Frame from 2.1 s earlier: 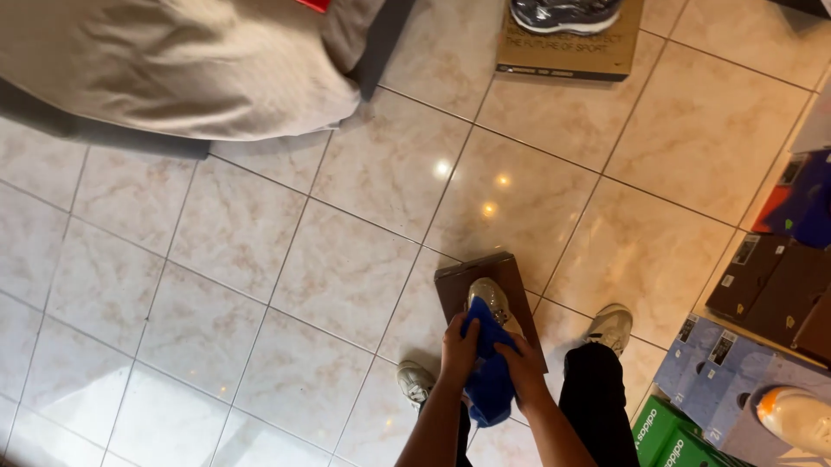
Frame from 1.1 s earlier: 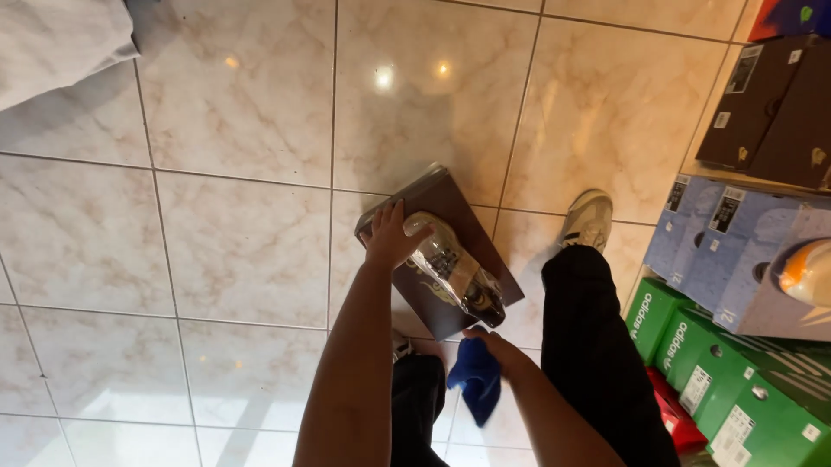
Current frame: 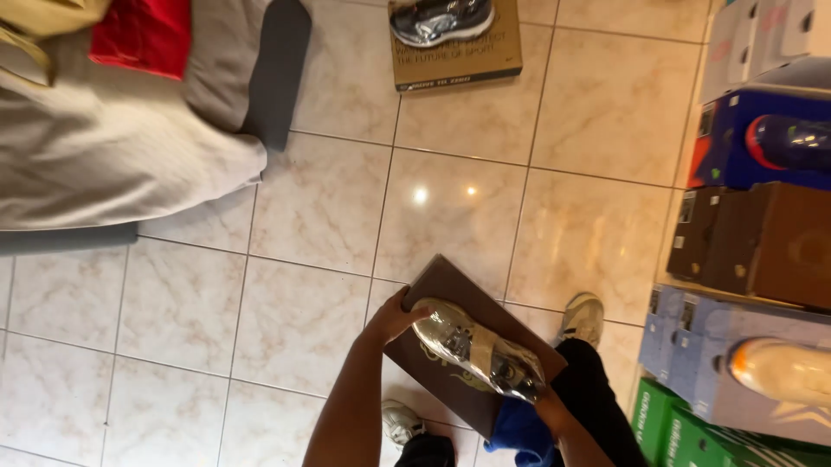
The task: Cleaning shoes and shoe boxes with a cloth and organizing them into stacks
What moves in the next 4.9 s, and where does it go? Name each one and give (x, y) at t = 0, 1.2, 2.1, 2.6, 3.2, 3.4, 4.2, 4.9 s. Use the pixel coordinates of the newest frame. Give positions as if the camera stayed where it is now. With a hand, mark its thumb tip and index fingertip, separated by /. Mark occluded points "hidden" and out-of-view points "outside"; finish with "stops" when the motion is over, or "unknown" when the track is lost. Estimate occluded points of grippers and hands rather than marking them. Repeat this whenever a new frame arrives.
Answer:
blue cleaning cloth: (522, 431) (740, 392) outside outside outside outside (575, 280) (741, 3)
brown shoe box: (470, 348) (652, 278) (821, 219) (813, 225) (815, 238) stops
beige sneaker in plastic wrap: (476, 350) (643, 277) (824, 221) outside outside stops
left hand: (440, 309)/(414, 287) (654, 206)/(572, 204) outside/(751, 160) outside/(737, 186) (721, 208)/(701, 204) (673, 221)/(657, 215) (518, 276)/(528, 291) outside
right hand: (511, 408)/(513, 392) (718, 322)/(719, 302) outside outside outside outside (589, 380)/(671, 222) outside

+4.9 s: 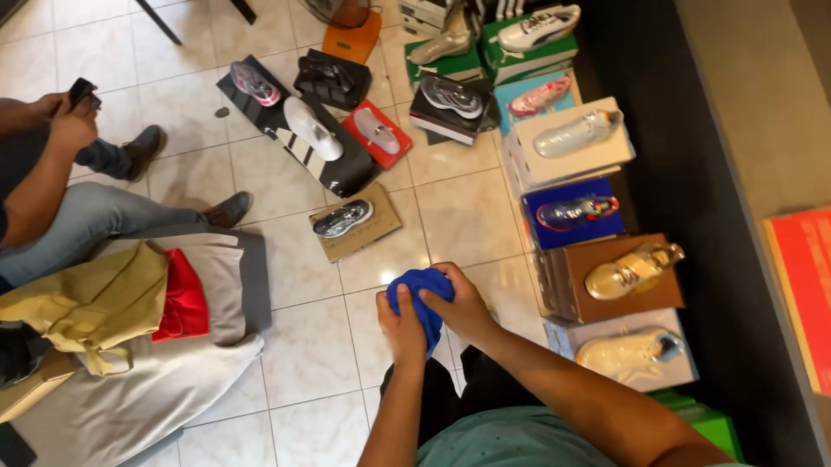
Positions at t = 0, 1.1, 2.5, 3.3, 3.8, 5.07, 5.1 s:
blue cleaning cloth: (422, 298) (413, 80) (455, 66) (465, 67) (472, 85) outside outside
gray, black and pink sneaker in plastic wrap: (451, 96) (451, 96) (451, 96) (451, 96) (474, 75) (375, 47) (371, 42)
left hand: (404, 283)/(403, 296) (392, 65)/(394, 66) (444, 72)/(448, 81) (453, 65)/(451, 72) (440, 96)/(441, 104) (338, 17)/(364, 37) (336, 12)/(363, 34)
right hand: (419, 291)/(425, 271) (415, 89)/(416, 82) (450, 58)/(456, 56) (464, 69)/(472, 66) (477, 89)/(488, 63) outside outside

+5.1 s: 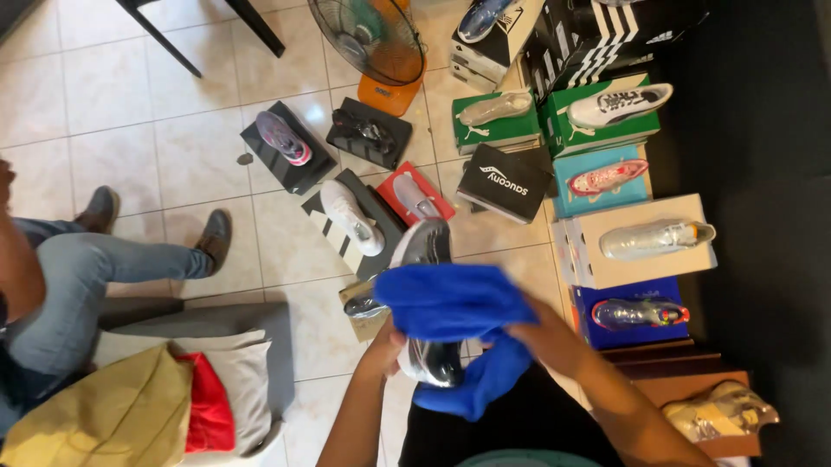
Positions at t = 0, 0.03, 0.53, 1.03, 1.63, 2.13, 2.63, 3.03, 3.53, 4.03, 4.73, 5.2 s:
blue cleaning cloth: (454, 311) (468, 313) (473, 371) (463, 377) (444, 382) (375, 367) (472, 353) (476, 369) (560, 391) (614, 425) (628, 383) (622, 390)
gray, black and pink sneaker in plastic wrap: (428, 305) (425, 306) (457, 336) (456, 327) (430, 352) (410, 304) (430, 293) (428, 292) (502, 291) (521, 283) (526, 299) (526, 302)
left hand: (394, 321)/(415, 295) (392, 325)/(417, 299) (447, 380)/(447, 344) (469, 397)/(439, 351) (404, 447)/(424, 383) (441, 369)/(436, 337) (439, 378)/(427, 338) (420, 374)/(408, 313) (510, 371)/(486, 299) (518, 320)/(535, 299) (525, 307)/(554, 299) (536, 307)/(556, 300)
right hand: (507, 330)/(498, 303) (515, 331)/(515, 292) (453, 433)/(458, 402) (446, 416)/(423, 340) (414, 437)/(409, 348) (376, 434)/(324, 373) (442, 375)/(443, 313) (440, 389)/(452, 327) (538, 406)/(558, 331) (598, 432)/(617, 379) (612, 363)/(636, 331) (607, 361)/(631, 315)

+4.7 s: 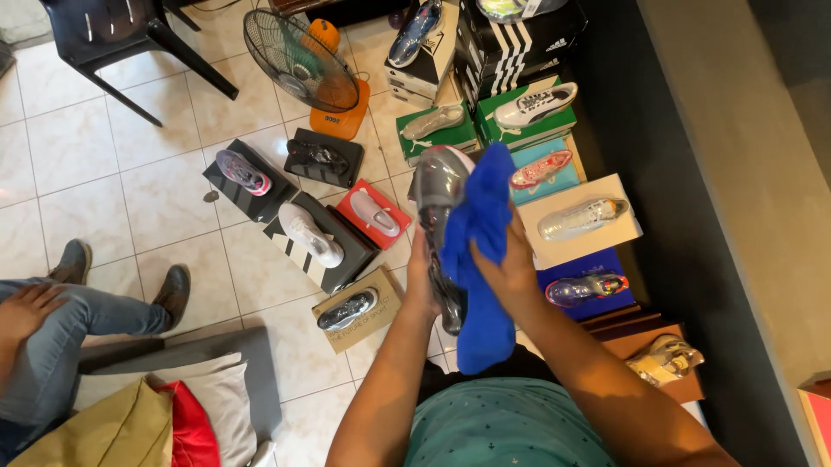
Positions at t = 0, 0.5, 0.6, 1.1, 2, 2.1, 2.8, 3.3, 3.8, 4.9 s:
blue cleaning cloth: (483, 253) (485, 262) (479, 282) (577, 124) (467, 242) (473, 231) (497, 185) (498, 176) (529, 251) (447, 244)
gray, black and pink sneaker in plastic wrap: (445, 237) (445, 239) (442, 225) (464, 253) (454, 235) (463, 249) (479, 244) (486, 250) (455, 211) (456, 207)
left hand: (412, 224)/(446, 220) (418, 221)/(448, 221) (410, 212)/(442, 213) (421, 236)/(456, 241) (424, 219)/(457, 226) (434, 219)/(467, 230) (450, 239)/(449, 222) (466, 245)/(453, 218) (416, 213)/(444, 195) (453, 237)/(440, 214)
right hand: (469, 242)/(477, 212) (468, 242)/(479, 205) (471, 285)/(468, 242) (559, 138)/(598, 103) (455, 279)/(458, 243) (460, 258)/(467, 224) (479, 218)/(498, 184) (489, 184)/(488, 169) (501, 279)/(525, 243) (461, 286)/(456, 246)

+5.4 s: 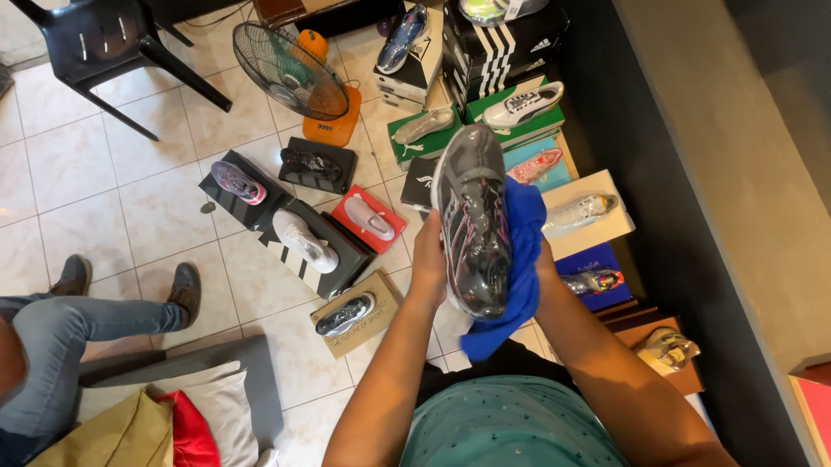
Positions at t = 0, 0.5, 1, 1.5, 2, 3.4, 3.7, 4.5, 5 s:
blue cleaning cloth: (517, 266) (508, 256) (491, 254) (485, 240) (483, 221) (434, 261) (423, 219) (462, 199) (463, 238)
gray, black and pink sneaker in plastic wrap: (474, 223) (466, 220) (455, 248) (456, 263) (461, 264) (419, 232) (445, 250) (472, 273) (462, 271)
left hand: (433, 210)/(451, 205) (441, 247)/(430, 209) (444, 251)/(439, 220) (427, 255)/(458, 260) (422, 253)/(459, 253) (410, 241)/(455, 243) (410, 241)/(456, 246) (436, 259)/(466, 260) (425, 260)/(455, 260)
right hand: (518, 211)/(518, 194) (512, 239)/(510, 221) (492, 226)/(491, 206) (477, 217)/(475, 186) (482, 216)/(472, 186) (439, 312)/(412, 304) (428, 253)/(414, 232) (477, 221)/(467, 196) (475, 260)/(464, 240)

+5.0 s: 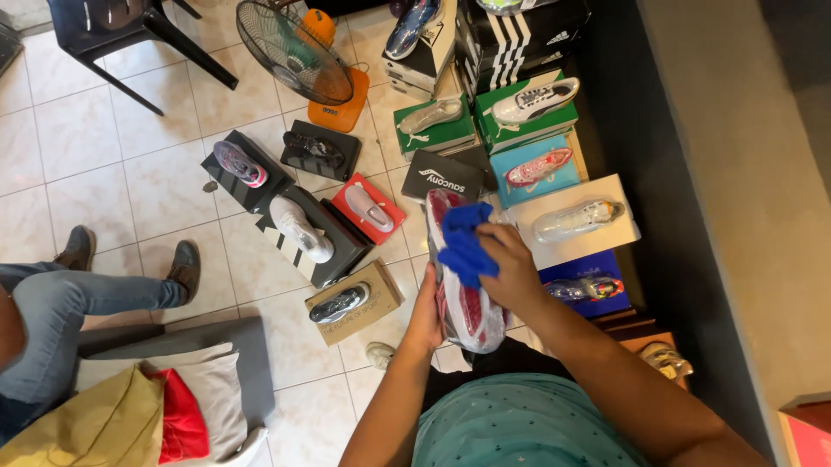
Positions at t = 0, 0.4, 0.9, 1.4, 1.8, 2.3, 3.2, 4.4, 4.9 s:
blue cleaning cloth: (466, 241) (458, 285) (469, 250) (475, 323) (466, 255) (442, 270) (452, 203) (460, 224) (486, 220)
gray, black and pink sneaker in plastic wrap: (462, 272) (428, 252) (443, 279) (412, 276) (438, 270) (438, 275) (419, 245) (417, 223) (427, 221)
left hand: (427, 260)/(455, 261) (402, 264)/(429, 256) (413, 283)/(405, 260) (378, 277)/(396, 270) (414, 258)/(411, 239) (417, 270)/(408, 253) (405, 241)/(409, 240) (403, 222)/(409, 221) (420, 212)/(418, 220)
right hand: (477, 263)/(467, 243) (468, 316)/(458, 297) (463, 249)/(458, 227) (473, 309)/(459, 284) (463, 287)/(457, 261) (451, 303)/(446, 273) (452, 224)/(454, 199) (462, 242)/(457, 226) (476, 216)/(483, 220)

